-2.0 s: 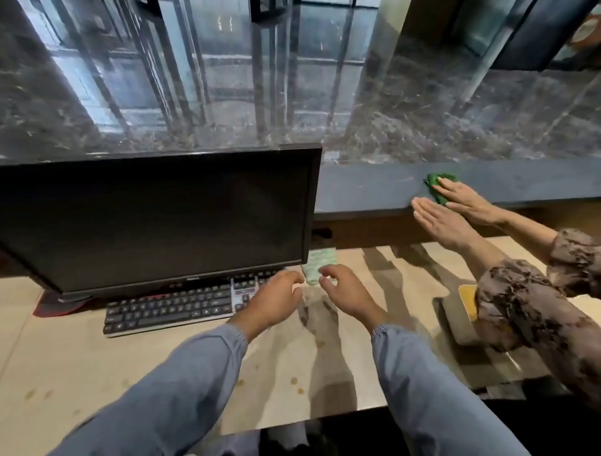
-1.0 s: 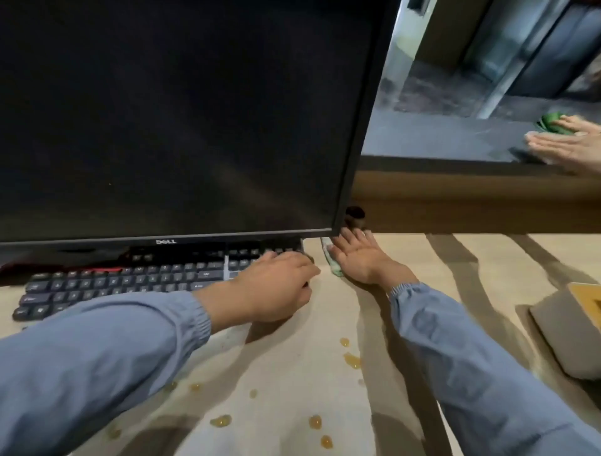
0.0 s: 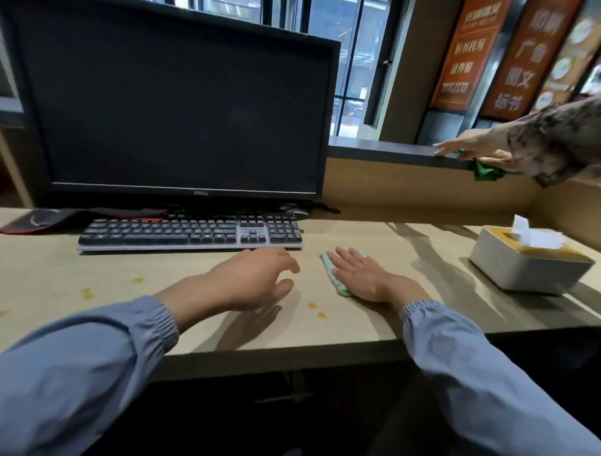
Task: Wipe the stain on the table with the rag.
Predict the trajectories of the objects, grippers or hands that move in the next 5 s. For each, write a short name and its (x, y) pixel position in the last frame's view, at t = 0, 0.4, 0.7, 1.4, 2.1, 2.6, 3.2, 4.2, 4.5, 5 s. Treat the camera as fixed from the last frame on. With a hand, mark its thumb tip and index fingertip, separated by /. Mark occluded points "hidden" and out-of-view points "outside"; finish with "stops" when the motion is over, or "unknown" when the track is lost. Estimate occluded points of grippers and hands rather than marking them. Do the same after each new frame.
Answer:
light green striped rag: (346, 273) (353, 290) (360, 307) (336, 260) (329, 238) (350, 294) (342, 288) (325, 248) (341, 286) (351, 306)
left hand: (296, 278)/(301, 265) (300, 296)/(295, 289) (287, 304)/(278, 298) (284, 298)/(267, 289) (282, 296)/(263, 291) (280, 295)/(266, 291) (280, 297)/(265, 289) (277, 298)/(261, 293) (281, 299)/(264, 289) (282, 301)/(265, 286)
right hand: (335, 269)/(330, 250) (340, 287)/(334, 264) (346, 304)/(339, 278) (323, 256)/(320, 240) (315, 236)/(314, 224) (335, 290)/(331, 268) (324, 282)/(322, 261) (312, 245)/(310, 232) (326, 283)/(320, 262) (334, 299)/(329, 275)

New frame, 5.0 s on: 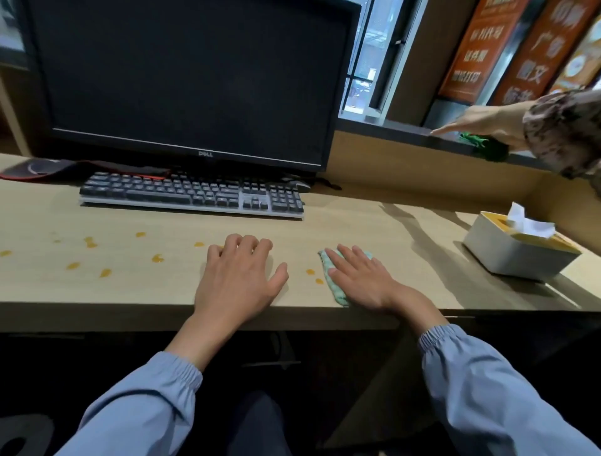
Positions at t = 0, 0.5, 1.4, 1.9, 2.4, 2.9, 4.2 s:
light green striped rag: (347, 275) (333, 225) (336, 222) (354, 262) (344, 224) (328, 201) (329, 227)
right hand: (332, 268)/(328, 246) (320, 220)/(318, 208) (322, 217)/(322, 205) (338, 256)/(335, 237) (331, 220)/(330, 208) (322, 196)/(325, 190) (315, 223)/(314, 209)

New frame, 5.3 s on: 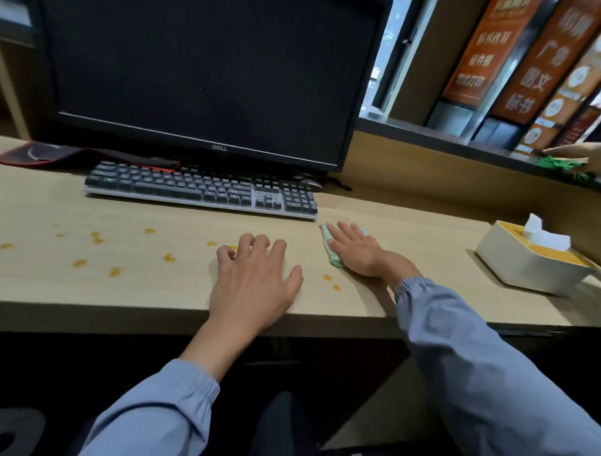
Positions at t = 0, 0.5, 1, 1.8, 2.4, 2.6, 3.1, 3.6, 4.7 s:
light green striped rag: (345, 244) (355, 283) (337, 240) (333, 233) (341, 280) (329, 264) (310, 235) (313, 280) (281, 241)
left hand: (297, 264)/(281, 250) (293, 264)/(278, 248) (292, 266)/(279, 254) (289, 266)/(275, 256) (292, 264)/(277, 249) (291, 262)/(278, 247) (284, 263)/(274, 251) (268, 266)/(273, 251) (209, 248)/(204, 233)
right hand: (331, 240)/(329, 223) (339, 276)/(336, 252) (324, 236)/(322, 220) (320, 225)/(319, 211) (325, 272)/(321, 248) (312, 256)/(310, 235) (293, 230)/(295, 213) (295, 273)/(291, 247) (263, 234)/(265, 215)

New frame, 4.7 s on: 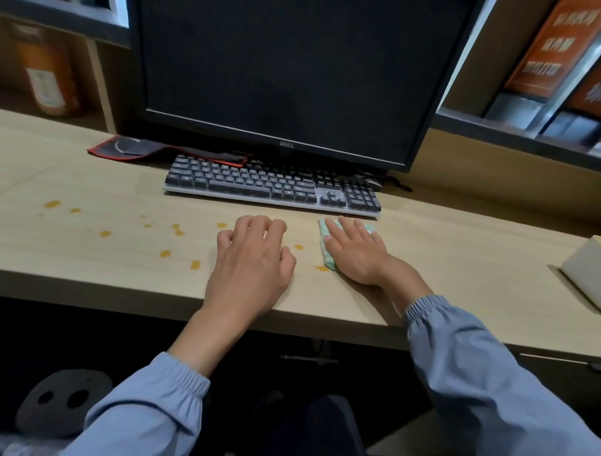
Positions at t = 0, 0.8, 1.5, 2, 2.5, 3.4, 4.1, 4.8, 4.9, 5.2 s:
light green striped rag: (346, 244) (334, 264) (325, 257) (320, 270) (314, 234) (317, 282) (306, 240) (303, 267) (301, 281) (297, 267)
left hand: (281, 248)/(276, 232) (275, 247)/(272, 233) (268, 247)/(270, 232) (264, 247)/(268, 232) (262, 246)/(267, 231) (238, 274)/(245, 257) (247, 299)/(253, 285) (245, 303)/(248, 285) (242, 303)/(247, 285) (221, 311)/(231, 288)
right hand: (329, 236)/(329, 215) (315, 253)/(314, 229) (304, 247)/(305, 223) (299, 260)/(298, 234) (295, 226)/(298, 207) (297, 274)/(296, 244) (287, 233)/(289, 211) (284, 258)/(284, 230) (283, 274)/(280, 241) (275, 257)/(276, 230)

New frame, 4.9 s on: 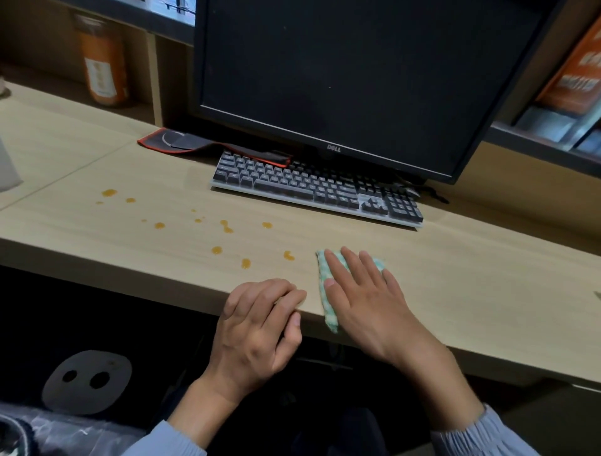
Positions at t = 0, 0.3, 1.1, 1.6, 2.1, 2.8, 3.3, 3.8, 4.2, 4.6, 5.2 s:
light green striped rag: (350, 289) (343, 273) (321, 238) (313, 235) (323, 280) (305, 237) (314, 267) (301, 224) (302, 256) (299, 263) (287, 228)
left hand: (291, 306)/(295, 288) (269, 312)/(280, 289) (246, 305)/(255, 277) (246, 306)/(255, 276) (243, 309)/(253, 277) (245, 307)/(252, 275) (199, 301)/(203, 263) (184, 296)/(192, 254) stops
right hand: (333, 279)/(329, 246) (323, 261)/(323, 233) (301, 229)/(304, 207) (293, 224)/(295, 204) (305, 273)/(304, 239) (284, 226)/(288, 205) (295, 267)/(291, 239) (282, 221)/(284, 201) (282, 253)/(281, 223) (277, 264)/(274, 231) (266, 225)/(267, 203)

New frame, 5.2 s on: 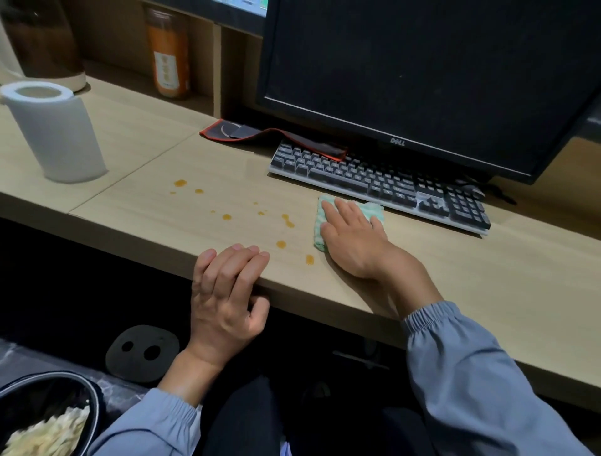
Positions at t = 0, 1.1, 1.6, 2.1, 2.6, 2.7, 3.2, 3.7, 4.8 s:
light green striped rag: (347, 226) (336, 214) (338, 269) (314, 208) (312, 246) (313, 252) (299, 211) (293, 209) (269, 190)
left hand: (248, 285)/(259, 247) (248, 284)/(260, 246) (249, 286)/(259, 248) (247, 287)/(259, 248) (247, 292)/(258, 252) (238, 289)/(250, 252) (185, 273)/(190, 227) (184, 274)/(191, 225) (187, 272)/(192, 222)
right hand: (327, 221)/(326, 199) (317, 212)/(314, 189) (316, 271)/(311, 232) (294, 205)/(292, 184) (291, 246)/(286, 214) (290, 256)/(285, 221) (278, 209)/(277, 188) (270, 206)/(270, 185) (247, 187)/(248, 168)

